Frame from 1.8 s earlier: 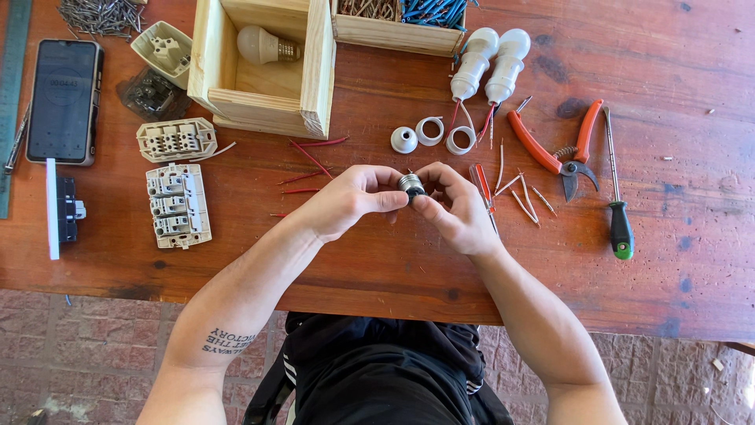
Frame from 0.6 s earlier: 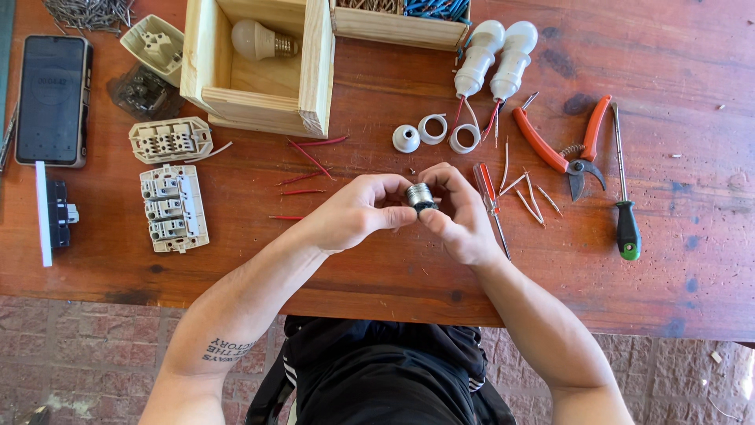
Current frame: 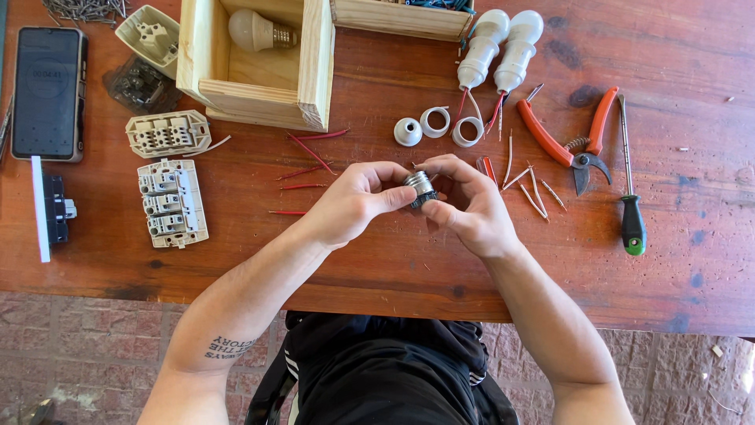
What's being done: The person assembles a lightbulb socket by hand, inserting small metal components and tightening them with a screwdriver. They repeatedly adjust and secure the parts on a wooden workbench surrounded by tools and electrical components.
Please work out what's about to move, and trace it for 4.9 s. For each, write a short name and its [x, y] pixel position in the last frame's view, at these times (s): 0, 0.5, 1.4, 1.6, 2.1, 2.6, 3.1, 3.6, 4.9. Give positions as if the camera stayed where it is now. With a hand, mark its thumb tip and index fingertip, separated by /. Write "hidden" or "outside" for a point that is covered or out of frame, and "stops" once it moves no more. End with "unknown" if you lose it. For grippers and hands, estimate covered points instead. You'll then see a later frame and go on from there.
left hand: [418, 188]/[423, 190] [416, 191]/[419, 191] [412, 205]/[404, 206] [415, 209]/[409, 205] [421, 206]/[414, 202] [425, 215]/[421, 201] [414, 199]/[416, 198] [414, 199]/[419, 195] [417, 200]/[420, 205]
right hand: [423, 210]/[423, 179] [419, 203]/[418, 181] [425, 213]/[408, 174] [425, 212]/[408, 186] [425, 208]/[410, 188] [423, 210]/[419, 191] [437, 201]/[418, 190] [430, 205]/[419, 185] [419, 213]/[414, 190]

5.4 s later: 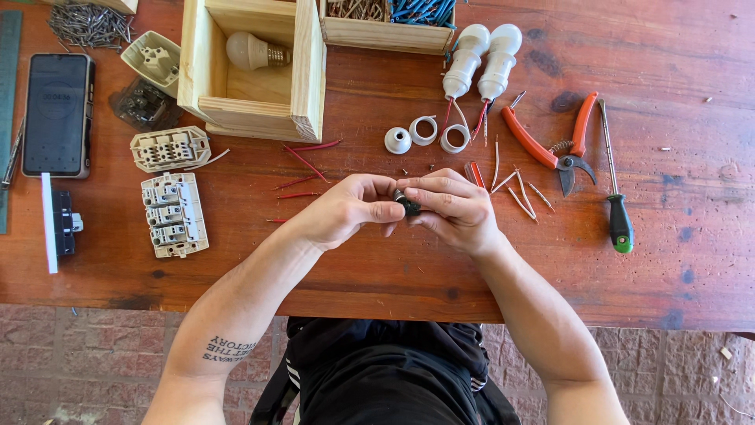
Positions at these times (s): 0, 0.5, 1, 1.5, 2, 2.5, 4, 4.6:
threaded metal bulb socket core with black base: [406, 204] [405, 197] [405, 185] [401, 187] [398, 186] [409, 197] [408, 188] [406, 187]
left hand: [406, 211]/[406, 213] [395, 182]/[411, 201] [400, 181]/[403, 193] [401, 183]/[401, 195] [406, 194]/[402, 197] [400, 203]/[403, 202] [404, 191]/[408, 187] [402, 190]/[408, 186]
right hand: [408, 220]/[404, 193] [406, 215]/[405, 190] [409, 202]/[407, 191] [406, 197]/[408, 188] [404, 198]/[405, 188] [426, 220]/[415, 199] [417, 200]/[406, 182] [414, 198]/[408, 179]

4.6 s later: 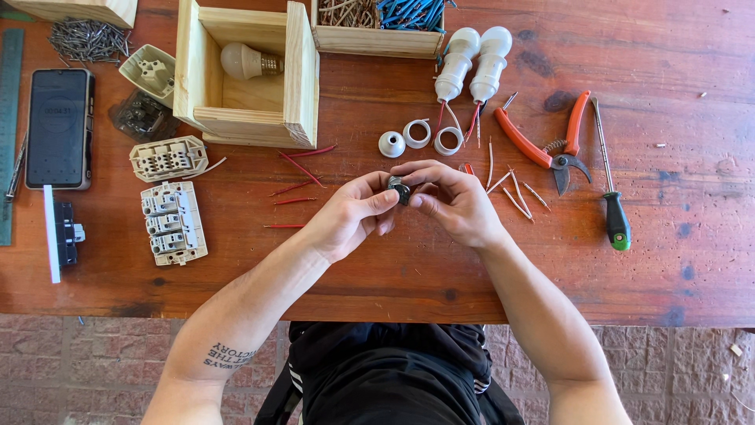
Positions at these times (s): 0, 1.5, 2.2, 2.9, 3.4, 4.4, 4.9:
threaded metal bulb socket core with black base: [399, 190] [394, 193] [389, 205] [385, 235] [394, 237] stops
short red wire piece: [284, 226] [284, 226] [284, 226] [284, 226] [284, 226] [287, 238] [286, 242]
left hand: [396, 193]/[402, 188] [392, 202]/[401, 195] [397, 220]/[392, 200] [384, 236]/[382, 236] [387, 237]/[390, 236] [386, 240]/[382, 227] [387, 250]/[383, 227]
right hand: [407, 200]/[400, 182] [399, 202]/[396, 185] [404, 219]/[396, 209] [410, 212]/[408, 196] [400, 249]/[397, 225] stops

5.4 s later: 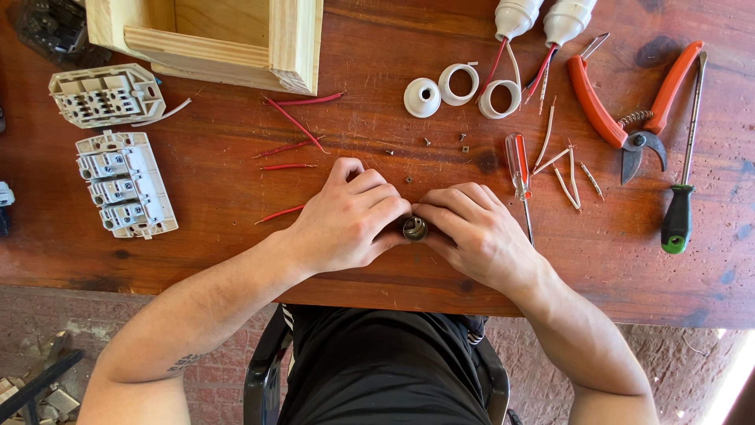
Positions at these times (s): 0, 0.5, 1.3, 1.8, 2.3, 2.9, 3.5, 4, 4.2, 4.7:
left hand: [402, 237]/[399, 212] [407, 237]/[412, 209] [407, 234]/[407, 209] [381, 228]/[392, 205] [380, 229]/[391, 212] [380, 222]/[394, 205] [390, 236]/[398, 209] [418, 227]/[410, 216] [417, 219]/[408, 201] [392, 231]/[399, 205]
right hand: [418, 233]/[417, 211] [431, 222]/[431, 219] [424, 188]/[419, 181] [425, 199]/[426, 189] [431, 239]/[428, 242] [407, 250]/[409, 227] [409, 242]/[414, 224] [414, 236]/[419, 215] [418, 235]/[426, 208] [416, 233]/[417, 205]

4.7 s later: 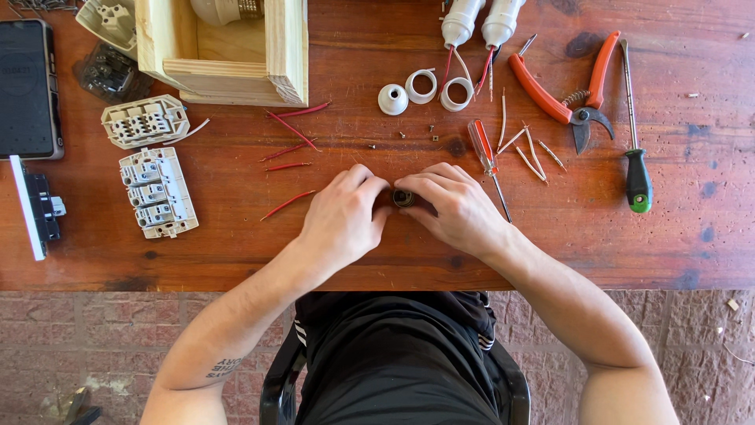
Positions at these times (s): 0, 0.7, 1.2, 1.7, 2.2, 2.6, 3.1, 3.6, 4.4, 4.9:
threaded metal bulb socket core with black base: [402, 196] [409, 195] [399, 206] [395, 202] [390, 208] [386, 208] [375, 213] [368, 271] [394, 268] [399, 259]
tiny metal screw: [432, 128] [432, 128] [432, 128] [432, 128] [432, 128] [432, 128] [432, 128] [426, 167] [412, 261] hidden
left hand: [382, 213]/[385, 190] [393, 202]/[398, 190] [401, 208]/[389, 189] [398, 207]/[388, 186] [388, 204]/[381, 189] [385, 203]/[386, 189] [377, 213]/[363, 198] [379, 274]/[376, 241] [403, 264]/[383, 240] [412, 256]/[385, 239]
right hand: [401, 209]/[399, 183] [411, 207]/[402, 182] [390, 214]/[389, 192] [392, 210]/[388, 188] [392, 211]/[383, 196] [390, 214]/[383, 196] [444, 185]/[446, 165] [431, 138]/[432, 129] [416, 274]/[416, 268] [422, 268]/[419, 263]

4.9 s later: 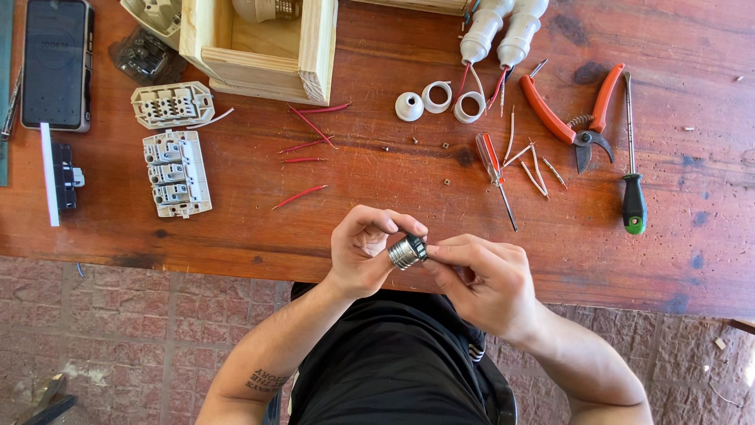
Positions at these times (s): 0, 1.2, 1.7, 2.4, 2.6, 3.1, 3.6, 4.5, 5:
threaded metal bulb socket core with black base: [407, 251] [410, 269] [402, 273] [381, 258] [365, 239] [418, 157] [415, 146] [414, 146] [407, 125]
small red-handled screwdriver: [493, 172] [493, 172] [493, 172] [493, 172] [493, 172] [483, 151] [629, 112] [539, 62] [523, 52]
left hand: [419, 250]/[395, 232] [422, 262]/[398, 255] [417, 269]/[401, 242] [389, 259]/[378, 230] [376, 241]/[365, 208] [432, 156]/[431, 119] [423, 139]/[427, 118] [425, 138]/[424, 119] [414, 120]/[412, 96]
right hand: [428, 260]/[426, 255] [424, 279]/[432, 268] [412, 284]/[414, 285] [499, 203]/[508, 198] [494, 222]/[516, 199] [476, 164]/[491, 135] [608, 183]/[638, 182] [554, 152]/[589, 157] [528, 142]/[546, 112]

